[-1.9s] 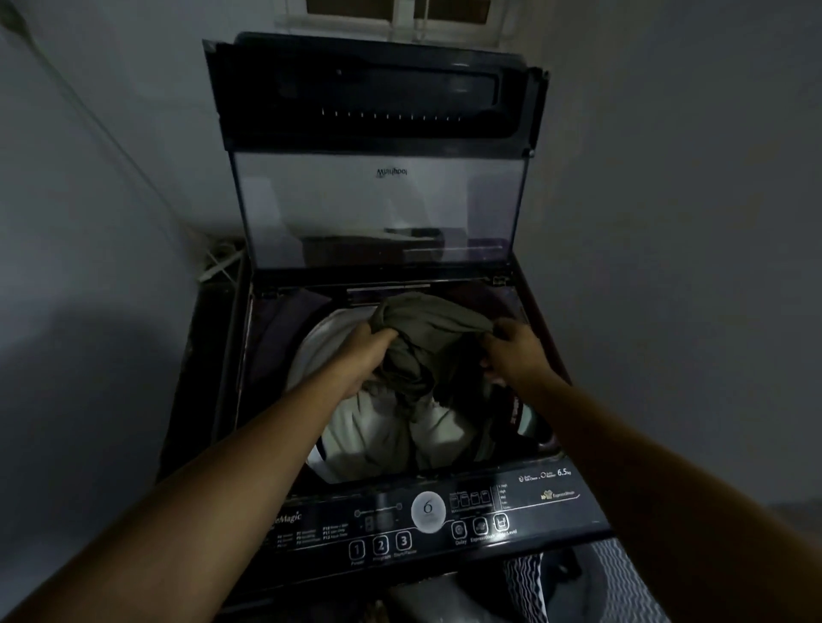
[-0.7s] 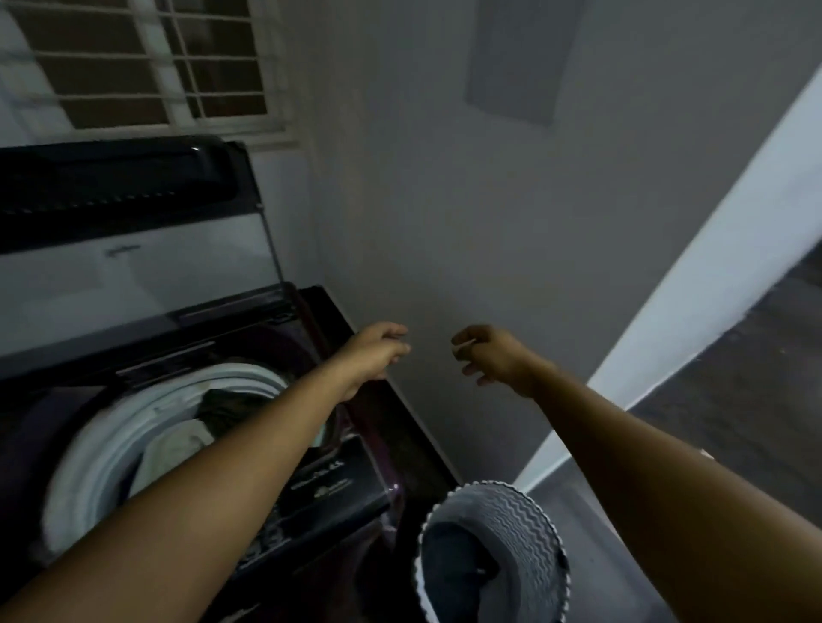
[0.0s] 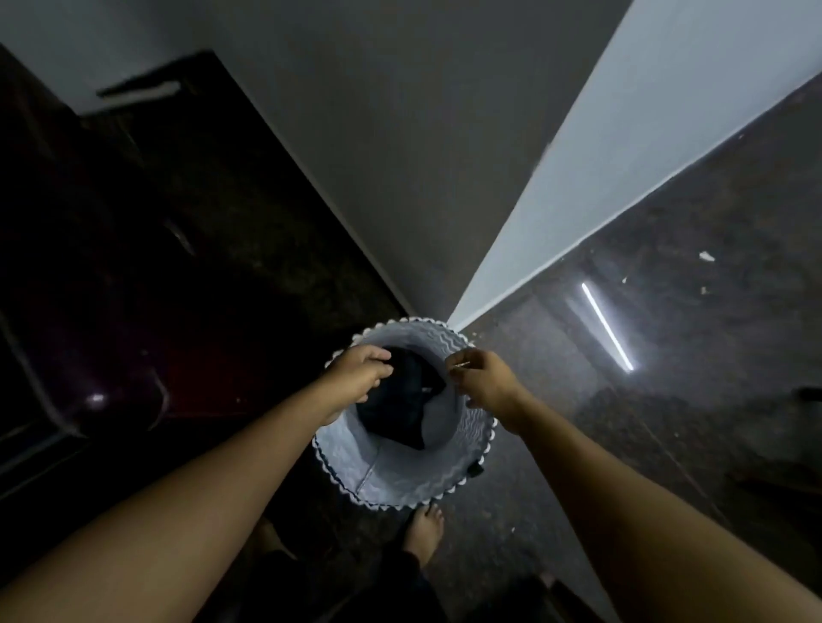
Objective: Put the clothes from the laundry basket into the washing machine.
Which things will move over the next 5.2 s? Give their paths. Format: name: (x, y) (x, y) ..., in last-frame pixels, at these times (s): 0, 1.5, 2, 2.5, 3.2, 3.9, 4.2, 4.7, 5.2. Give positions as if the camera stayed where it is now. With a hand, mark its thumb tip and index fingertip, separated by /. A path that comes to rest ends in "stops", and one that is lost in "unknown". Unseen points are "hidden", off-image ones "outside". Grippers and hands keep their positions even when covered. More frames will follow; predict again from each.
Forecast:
dark blue striped shirt: (401, 396) (416, 393) (427, 387) (480, 360) hidden outside outside outside outside
left hand: (389, 367)/(393, 357) (391, 384)/(394, 392) unknown
right hand: (453, 377)/(449, 378) (428, 388)/(427, 393) unknown

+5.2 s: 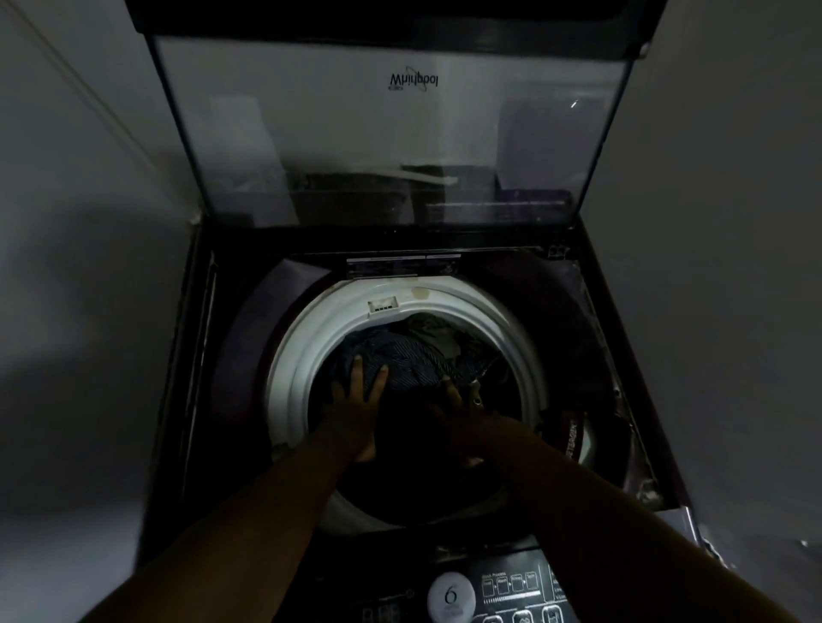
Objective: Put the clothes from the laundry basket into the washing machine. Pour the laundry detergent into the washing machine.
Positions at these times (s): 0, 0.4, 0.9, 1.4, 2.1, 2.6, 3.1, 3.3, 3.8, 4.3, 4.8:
dark blue striped shirt: (398, 392) (394, 397) (391, 411) stops
left hand: (371, 451)/(383, 367) (368, 451)/(383, 372) (393, 372)/(379, 314) (420, 222)/(405, 157) outside outside outside outside outside outside outside
right hand: (463, 454)/(425, 399) (456, 439)/(437, 399) (495, 371)/(477, 347) (570, 233)/(550, 186) (294, 267)/(245, 195) outside outside outside outside outside outside

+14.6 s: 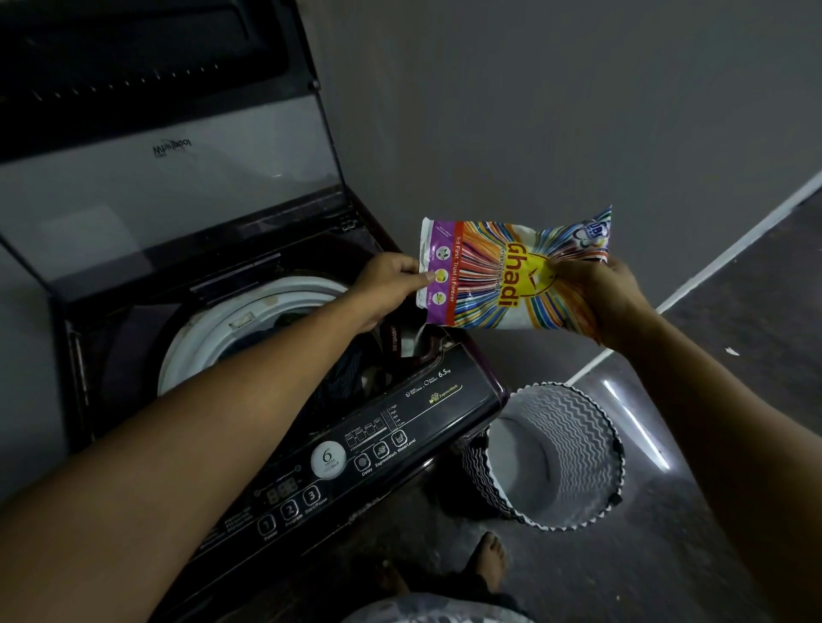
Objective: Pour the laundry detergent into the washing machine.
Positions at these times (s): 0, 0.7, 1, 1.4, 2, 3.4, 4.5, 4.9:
colorful Ghadi detergent packet: (511, 275) (508, 273) (509, 271) (507, 271) (506, 269) (350, 236) outside outside
left hand: (435, 274)/(433, 277) (433, 272)/(431, 276) (431, 271)/(429, 275) (432, 272)/(430, 275) (432, 270)/(432, 273) (412, 283)/(372, 256) unknown
right hand: (554, 267)/(557, 258) (550, 263)/(555, 254) (553, 260)/(557, 253) (553, 260)/(557, 252) (549, 258)/(551, 251) (432, 223)/(355, 256) outside outside

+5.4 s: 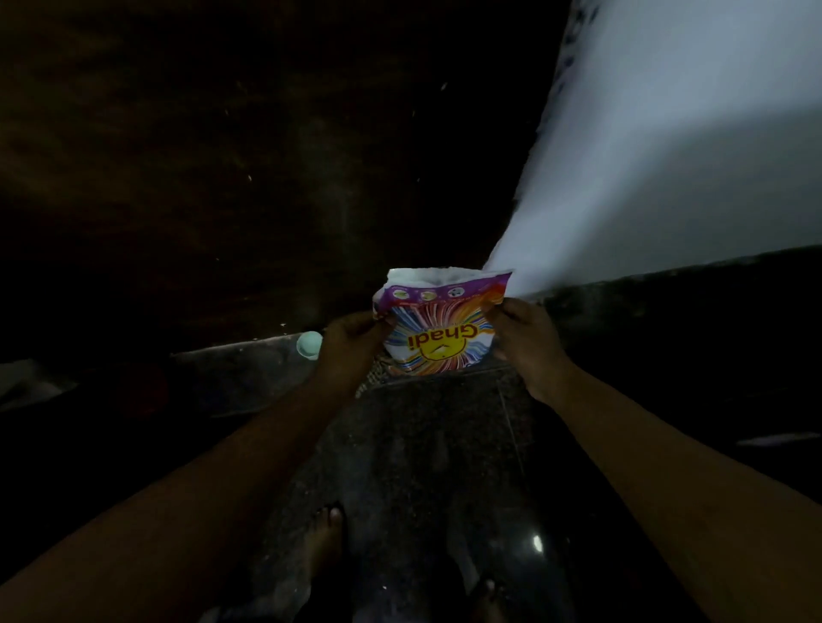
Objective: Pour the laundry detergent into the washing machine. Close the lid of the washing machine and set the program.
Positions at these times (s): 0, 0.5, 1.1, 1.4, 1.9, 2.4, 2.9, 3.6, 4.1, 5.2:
colorful Ghadi detergent packet: (439, 324) (422, 322) (417, 315) (423, 318) (423, 318) (423, 318) (423, 318) hidden hidden hidden
left hand: (391, 325)/(397, 323) (391, 326)/(394, 324) (381, 317)/(380, 307) (385, 318)/(388, 307) (461, 252)/(479, 241) unknown
right hand: (484, 308)/(472, 319) (447, 316)/(442, 323) (442, 314)/(437, 305) (453, 319)/(443, 312) (592, 296)/(563, 275) unknown

